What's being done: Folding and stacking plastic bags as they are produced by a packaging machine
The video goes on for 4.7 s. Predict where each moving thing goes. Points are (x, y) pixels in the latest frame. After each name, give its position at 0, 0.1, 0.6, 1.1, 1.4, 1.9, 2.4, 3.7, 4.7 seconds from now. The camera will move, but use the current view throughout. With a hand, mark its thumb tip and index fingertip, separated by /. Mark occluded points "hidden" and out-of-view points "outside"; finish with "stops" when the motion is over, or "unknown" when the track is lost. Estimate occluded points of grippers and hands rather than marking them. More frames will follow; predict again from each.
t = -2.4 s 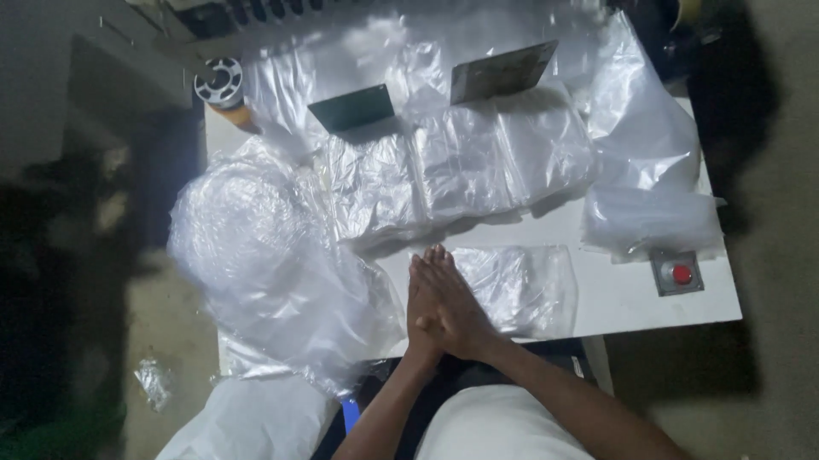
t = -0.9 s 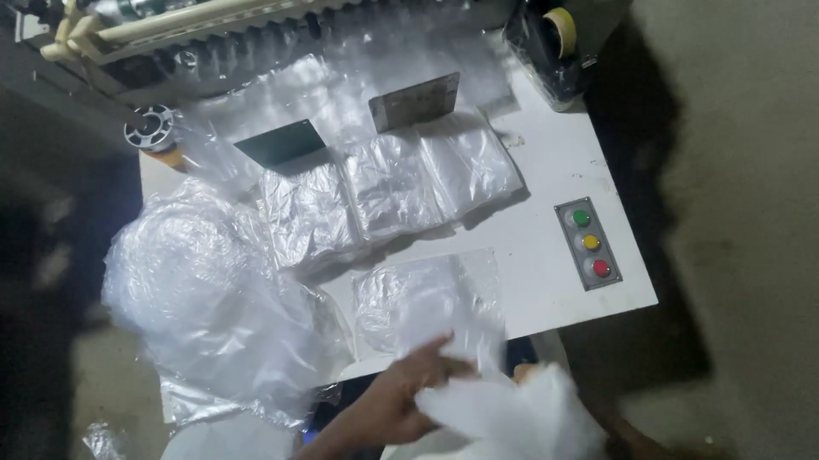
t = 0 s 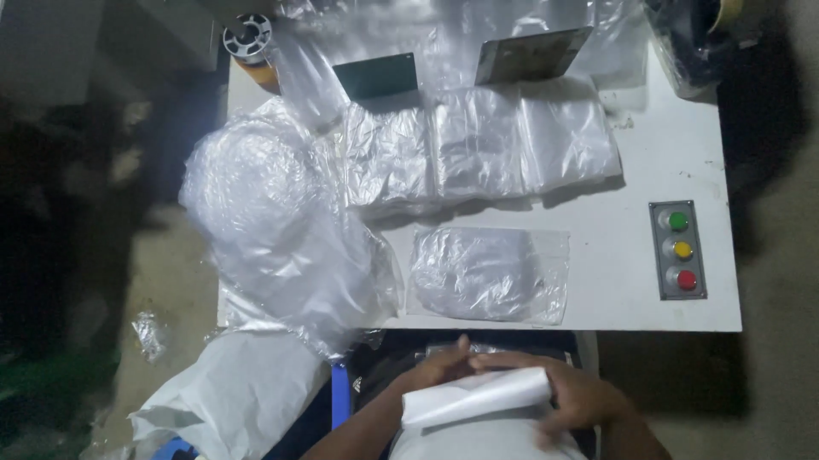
clear packet of folded bags: (486, 275) (486, 275) (486, 275) (486, 275) (486, 275) (467, 278) (470, 307) hidden hidden
bundle of translucent plastic bags: (476, 399) (474, 349) (474, 275) (488, 254) (479, 262) (490, 256) (504, 286) (566, 302) (512, 292)
clear plastic wrapper bag: hidden hidden hidden hidden hidden hidden (306, 272) (502, 267) (495, 255)
left hand: (468, 339)/(517, 357) (445, 302)/(503, 328) (443, 276)/(433, 256) (470, 264)/(463, 227) (463, 258)/(436, 223) (457, 269)/(410, 232) (341, 291)/(322, 291) (443, 262)/(477, 259) (470, 267)/(477, 242)
right hand: (543, 406)/(487, 355) (499, 353)/(495, 332) (499, 289)/(502, 268) (430, 284)/(431, 239) (514, 271)/(545, 246) (517, 273)/(516, 253) (516, 304)/(511, 283) (603, 331)/(575, 303) (531, 316)/(524, 286)

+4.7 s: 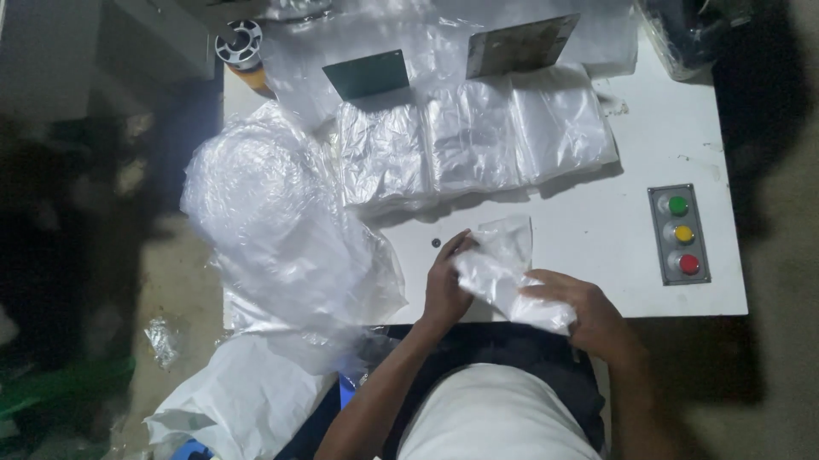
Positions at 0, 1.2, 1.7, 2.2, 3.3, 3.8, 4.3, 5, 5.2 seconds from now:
bundle of translucent plastic bags: (514, 291) (499, 259) (504, 267) (545, 257) (512, 314) (507, 321) (455, 240) (474, 232) (484, 244)
clear plastic wrapper bag: (496, 256) (491, 252) (512, 269) (548, 259) (511, 315) (505, 319) (452, 244) (472, 234) (482, 246)
left hand: (472, 268)/(478, 243) (541, 312)/(543, 304) (548, 324)/(549, 299) (500, 272)/(506, 234) (505, 283)/(499, 267) (500, 296)/(494, 294) (461, 275)/(460, 262) (505, 268)/(504, 251) (514, 257)/(513, 258)
right hand: (534, 315)/(526, 285) (523, 308)/(536, 271) (549, 291)/(541, 266) (457, 268)/(479, 217) (515, 277)/(520, 266) (525, 288)/(526, 289) outside/(719, 9) (542, 207)/(537, 225) (511, 248)/(516, 272)

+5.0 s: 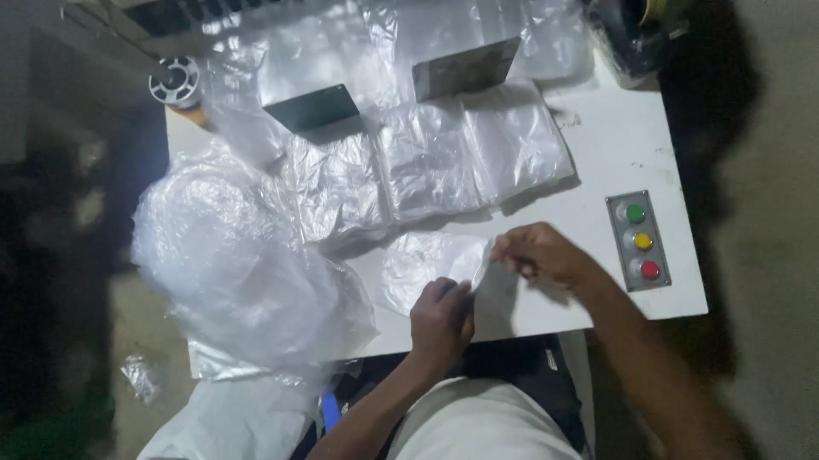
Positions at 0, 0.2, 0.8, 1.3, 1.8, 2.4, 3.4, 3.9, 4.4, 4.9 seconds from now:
bundle of translucent plastic bags: (435, 268) (446, 281) (546, 148) (511, 149) stops
clear plastic wrapper bag: (435, 268) (446, 280) (547, 146) (523, 150) (523, 150) (523, 150) hidden hidden hidden hidden
bundle of translucent plastic bags: hidden hidden hidden hidden (279, 79) (291, 77) (364, 237) (475, 279) (451, 286) (467, 293)
bundle of translucent plastic bags: hidden hidden hidden hidden (507, 17) (516, 26) (601, 192) stops
left hand: (469, 303)/(466, 287) (474, 297)/(474, 296) (460, 198)/(461, 166) (458, 172)/(435, 136) (288, 153)/(265, 159) (225, 84)/(253, 111) (350, 308)/(338, 271) (433, 309)/(429, 291) (410, 297)/(424, 297) (420, 308)/(412, 297)
right hand: (501, 238)/(499, 255) (475, 279)/(482, 302) (550, 167)/(568, 130) (466, 166)/(494, 113) (569, 93)/(597, 90) (513, 30)/(575, 11) (545, 306)/(520, 255) (505, 284)/(497, 262) (482, 351)/(520, 277) (481, 317)/(486, 294)

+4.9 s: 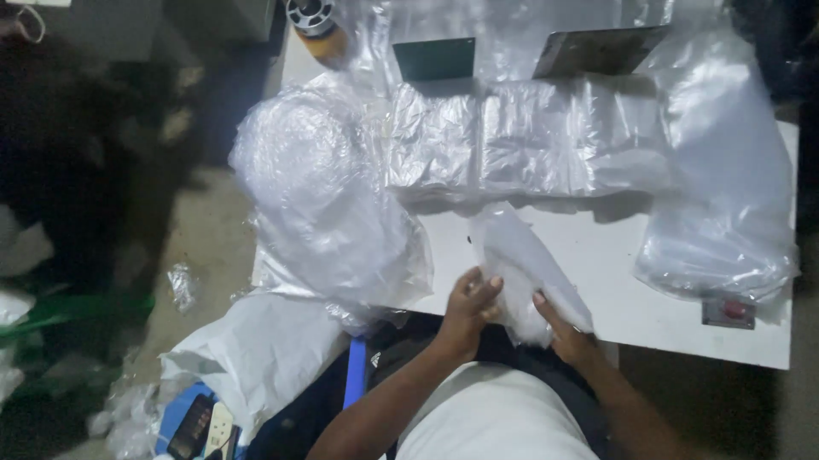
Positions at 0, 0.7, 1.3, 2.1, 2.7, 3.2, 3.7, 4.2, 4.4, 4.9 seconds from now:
bundle of translucent plastic bags: (531, 275) (538, 300) (659, 288) (599, 312) (558, 297) (561, 290) (565, 251) (520, 250) (521, 275) (544, 257)
clear plastic wrapper bag: hidden (355, 253) (490, 272) (513, 276) (547, 258) (564, 270) (564, 245) (534, 256) (537, 279) (571, 261)
left hand: (496, 267)/(480, 261) (383, 280)/(370, 283) (477, 274)/(488, 267) (487, 256)/(488, 258) (502, 282)/(497, 275) (516, 264)/(521, 239) (587, 311)/(587, 303) (545, 314)/(555, 302) (519, 259)/(521, 226) (506, 263)/(504, 227)
right hand: (539, 301)/(547, 282) (537, 302)/(541, 280) (658, 303)/(683, 294) (598, 320)/(609, 291) (570, 309)/(570, 289) (585, 329)/(568, 283) (571, 280)/(583, 269) (562, 295)/(566, 240) (553, 249)/(546, 239) (476, 264)/(478, 220)

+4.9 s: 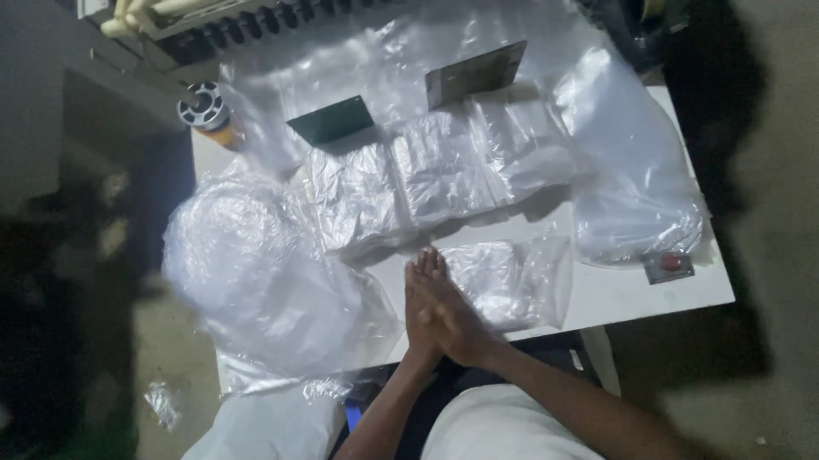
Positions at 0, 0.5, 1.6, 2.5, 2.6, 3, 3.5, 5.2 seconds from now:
bundle of translucent plastic bags: (630, 166) (630, 166) (514, 385) (479, 385) (478, 367) (473, 306) (476, 290) hidden
left hand: (459, 293)/(445, 260) (431, 312)/(428, 285) (482, 427)/(493, 399) (437, 332)/(499, 362) (402, 321)/(465, 329) (436, 323)/(430, 311) (475, 301)/(454, 261) (285, 377)/(281, 373)
right hand: (424, 312)/(413, 267) (636, 171)/(636, 158) (599, 392)/(577, 343) (511, 384)/(503, 373) (505, 349)/(508, 345) (498, 317)/(499, 295) (417, 330)/(414, 281) unknown

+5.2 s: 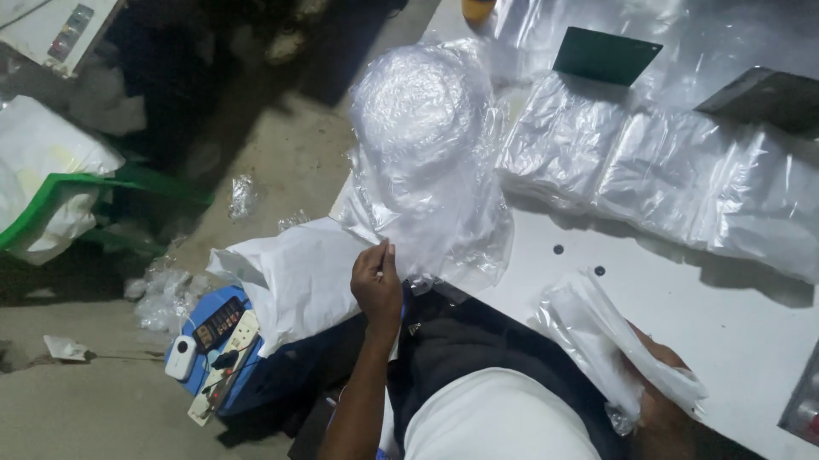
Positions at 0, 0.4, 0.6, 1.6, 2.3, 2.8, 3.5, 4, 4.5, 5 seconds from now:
bundle of translucent plastic bags: hidden (635, 348) (633, 348) (633, 347) (614, 348) outside (645, 364) (617, 339) (665, 320) (601, 293)
clear plastic wrapper bag: hidden hidden hidden hidden (441, 207) (688, 352) (579, 299) (608, 309) (664, 310) (612, 310)
left hand: (392, 245)/(389, 240) (393, 239)/(373, 234) (396, 243)/(392, 247) (394, 234)/(370, 221) (479, 263)/(486, 254) (613, 279)/(617, 286) (547, 281)/(541, 278) (588, 290)/(603, 269) (645, 347)/(651, 341) (641, 430)/(666, 427)

